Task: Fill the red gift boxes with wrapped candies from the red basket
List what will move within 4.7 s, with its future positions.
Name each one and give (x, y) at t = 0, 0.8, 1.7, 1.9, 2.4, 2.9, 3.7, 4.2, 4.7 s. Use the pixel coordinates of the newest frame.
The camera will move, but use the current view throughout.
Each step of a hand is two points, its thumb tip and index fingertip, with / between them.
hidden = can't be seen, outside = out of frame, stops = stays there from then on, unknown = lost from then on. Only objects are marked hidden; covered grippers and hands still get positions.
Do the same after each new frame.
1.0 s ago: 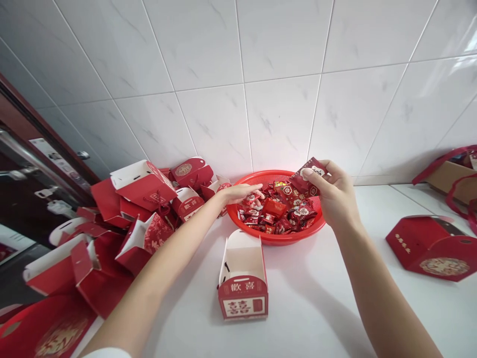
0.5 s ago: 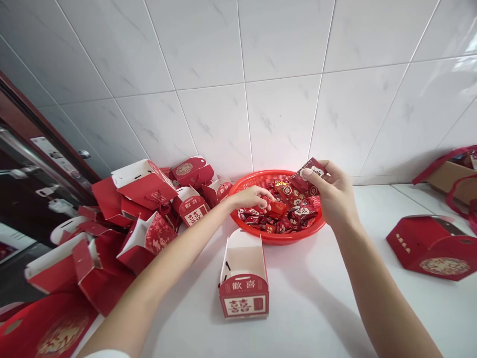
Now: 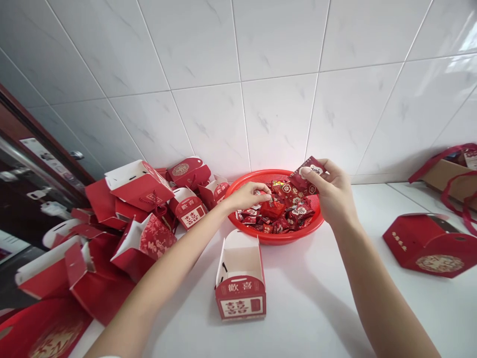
small red gift box with white interior: (241, 280) (241, 280) (241, 280) (241, 280) (241, 280) (240, 279) (231, 319) (229, 332) (236, 310)
dark red candy packet with white label: (312, 169) (269, 192) (280, 186) (277, 189) (271, 190) (265, 217) hidden hidden (232, 252)
red candy packet with gold floral pattern: (303, 185) (256, 209) (259, 201) (257, 198) (248, 197) (237, 227) (235, 285) (234, 329) (229, 317)
left hand: (273, 197)/(269, 200) (253, 198)/(251, 197) (251, 203)/(257, 203) (259, 202)/(260, 207) (246, 198)/(241, 209) (232, 246)/(200, 254) (232, 261)/(208, 270) (235, 268)/(210, 277) (232, 266)/(222, 271)
right hand: (298, 166)/(304, 169) (258, 195)/(265, 192) (268, 183)/(276, 185) (266, 184)/(274, 186) (263, 192)/(268, 188) (253, 218)/(251, 219) unknown

